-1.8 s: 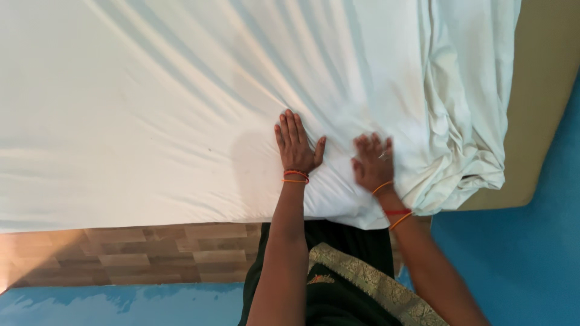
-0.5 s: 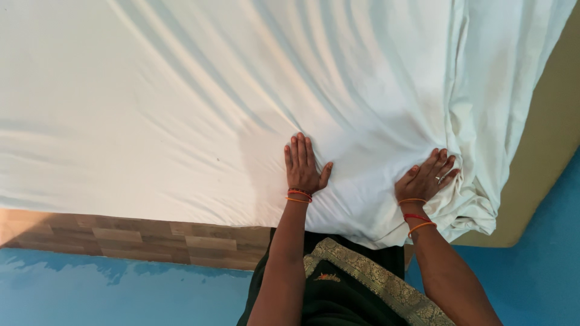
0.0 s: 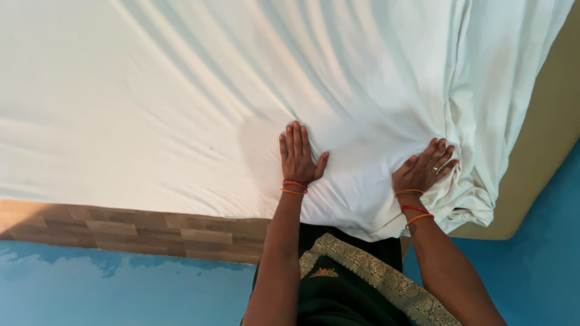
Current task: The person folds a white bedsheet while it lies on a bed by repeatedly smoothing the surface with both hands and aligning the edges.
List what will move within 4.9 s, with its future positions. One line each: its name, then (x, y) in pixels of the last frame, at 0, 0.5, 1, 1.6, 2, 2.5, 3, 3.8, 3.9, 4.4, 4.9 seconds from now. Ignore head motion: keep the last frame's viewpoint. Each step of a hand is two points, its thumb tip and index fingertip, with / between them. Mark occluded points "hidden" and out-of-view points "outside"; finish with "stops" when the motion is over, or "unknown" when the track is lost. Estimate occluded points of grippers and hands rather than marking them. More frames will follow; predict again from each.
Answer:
white bedsheet: (263, 104) (287, 126) (293, 128) (288, 127) (289, 142) (295, 162) (314, 161) (325, 162) (324, 163) (334, 185) (362, 160)
left hand: (326, 150)/(300, 126) (373, 195)/(356, 163) (374, 194)/(362, 164) (373, 194)/(361, 164) (371, 194)/(360, 165) (288, 189)/(260, 176) (385, 182)/(357, 162) (384, 180)/(359, 163) (385, 180)/(360, 163) (377, 179)/(360, 166) (377, 179)/(362, 166)
right hand: (415, 155)/(438, 139) (414, 156)/(437, 139) (414, 153)/(438, 136) (414, 153)/(437, 136) (415, 153)/(439, 136) (416, 152)/(441, 135) (413, 153)/(437, 136) (501, 183)/(515, 172) (484, 185)/(495, 175) (480, 222)/(468, 214) (513, 231)/(527, 230)

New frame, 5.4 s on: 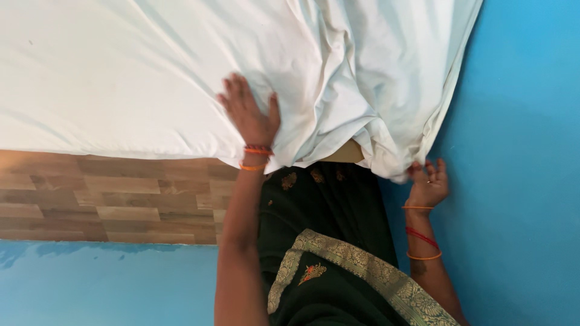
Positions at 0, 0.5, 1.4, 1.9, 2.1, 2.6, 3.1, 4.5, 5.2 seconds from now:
white bedsheet: (249, 72) (253, 79) (240, 80) (241, 80) (241, 81) (236, 73) (240, 78) (239, 75) (230, 71)
left hand: (272, 94)/(242, 75) (352, 141)/(367, 114) (341, 197)/(345, 190) (308, 170)/(310, 154) (312, 170)/(312, 160) (305, 184)/(307, 177) (339, 173)/(344, 153) (323, 181)/(324, 175) (312, 176)/(313, 172)
right hand: (414, 164)/(436, 155) (389, 174)/(417, 151) (403, 158)/(413, 162) (431, 164)/(437, 166) (406, 169)/(417, 161) (364, 183)/(381, 162) (388, 166)/(386, 167) (413, 149)/(421, 148) (414, 147)/(423, 148)

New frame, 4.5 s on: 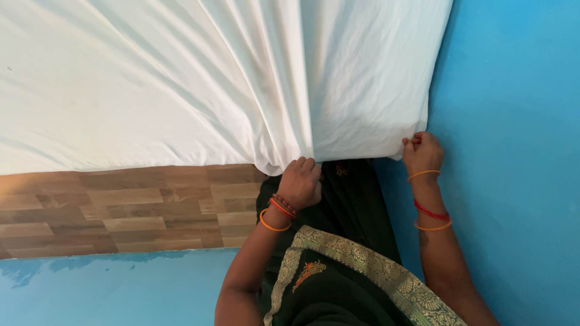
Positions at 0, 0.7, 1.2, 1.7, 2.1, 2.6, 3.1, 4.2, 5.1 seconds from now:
left hand: (315, 182)/(315, 176) (305, 177)/(305, 173) (314, 185)/(315, 181) (326, 175)/(327, 166) (355, 161)/(360, 136) (377, 171)/(374, 167) (418, 165)/(423, 161) (316, 171)/(315, 152) (278, 172)/(278, 159)
right hand: (406, 141)/(414, 140) (408, 139)/(417, 139) (436, 148)/(440, 154) (395, 144)/(398, 146) (426, 154)/(432, 156) (419, 142)/(421, 143) (444, 111)/(450, 98) (420, 130)/(414, 134) (354, 158)/(354, 153)

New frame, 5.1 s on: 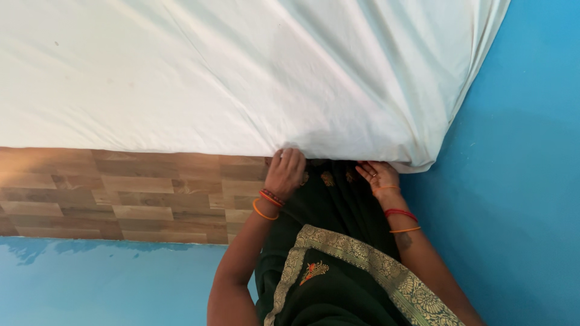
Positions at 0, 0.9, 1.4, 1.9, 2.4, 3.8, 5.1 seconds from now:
white bedsheet: (243, 78) (250, 84) (240, 84) (238, 80) (248, 79) (226, 23) (167, 88)
left hand: (299, 166)/(301, 152) (275, 173)/(274, 171) (257, 164)/(252, 152) (238, 158)/(232, 158) (200, 169)/(196, 166) (225, 54)/(187, 38) (154, 113)/(123, 104)
right hand: (373, 161)/(372, 156) (344, 172)/(343, 174) (326, 151)/(327, 137) (319, 93)/(343, 63) (274, 158)/(270, 130) (257, 79)/(261, 44) (248, 77)/(257, 41)

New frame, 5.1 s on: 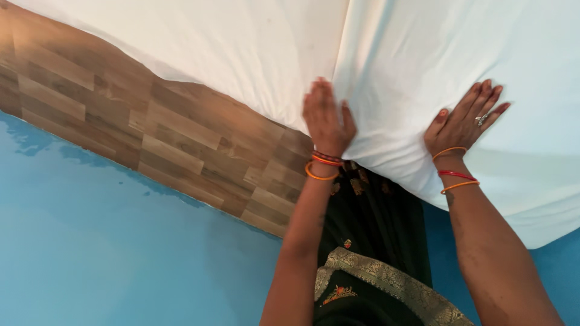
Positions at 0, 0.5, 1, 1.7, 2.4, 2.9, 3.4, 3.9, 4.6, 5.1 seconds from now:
white bedsheet: (362, 81) (354, 87) (364, 78) (356, 37) outside (328, 2) outside (273, 15) (260, 28) (261, 14)
left hand: (342, 101)/(326, 81) (304, 99)/(305, 103) (257, 85)/(246, 80) outside (305, 1)/outside (304, 2)/outside (302, 0)/outside (228, 57)/(204, 39) (176, 58)/(170, 62) (300, 79)/(300, 43)
right hand: (444, 109)/(480, 83) (448, 108)/(483, 83) (447, 106)/(481, 82) (443, 111)/(476, 87) (374, 113)/(416, 85) (305, 99)/(316, 65) (315, 58)/(341, 25) (317, 56)/(342, 25) (319, 55)/(343, 20) (318, 54)/(345, 26)

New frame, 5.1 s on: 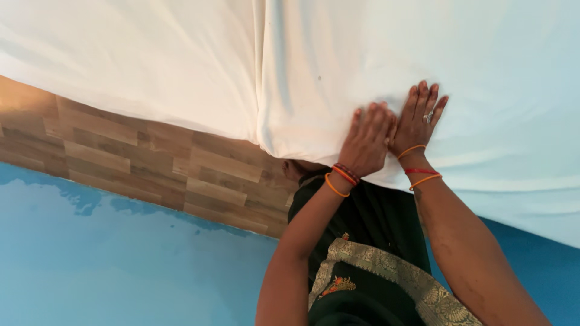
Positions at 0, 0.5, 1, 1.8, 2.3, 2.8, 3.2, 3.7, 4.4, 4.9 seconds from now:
white bedsheet: (335, 83) (324, 71) (321, 66) (329, 35) (306, 52) (261, 47) (246, 60) (238, 63) (251, 53) (258, 38)
left hand: (379, 137)/(378, 107) (307, 56)/(294, 20) (301, 56)/(293, 22) (302, 55)/(293, 21) (301, 58)/(291, 24) (273, 83)/(266, 55) (237, 135)/(238, 118) (233, 146)/(235, 135) (209, 141)/(207, 144) (253, 36)/outside
right hand: (393, 113)/(418, 87) (395, 114)/(417, 87) (395, 115)/(415, 89) (394, 117)/(415, 90) (354, 123)/(391, 103) (307, 120)/(340, 96) (310, 118)/(341, 95) stops

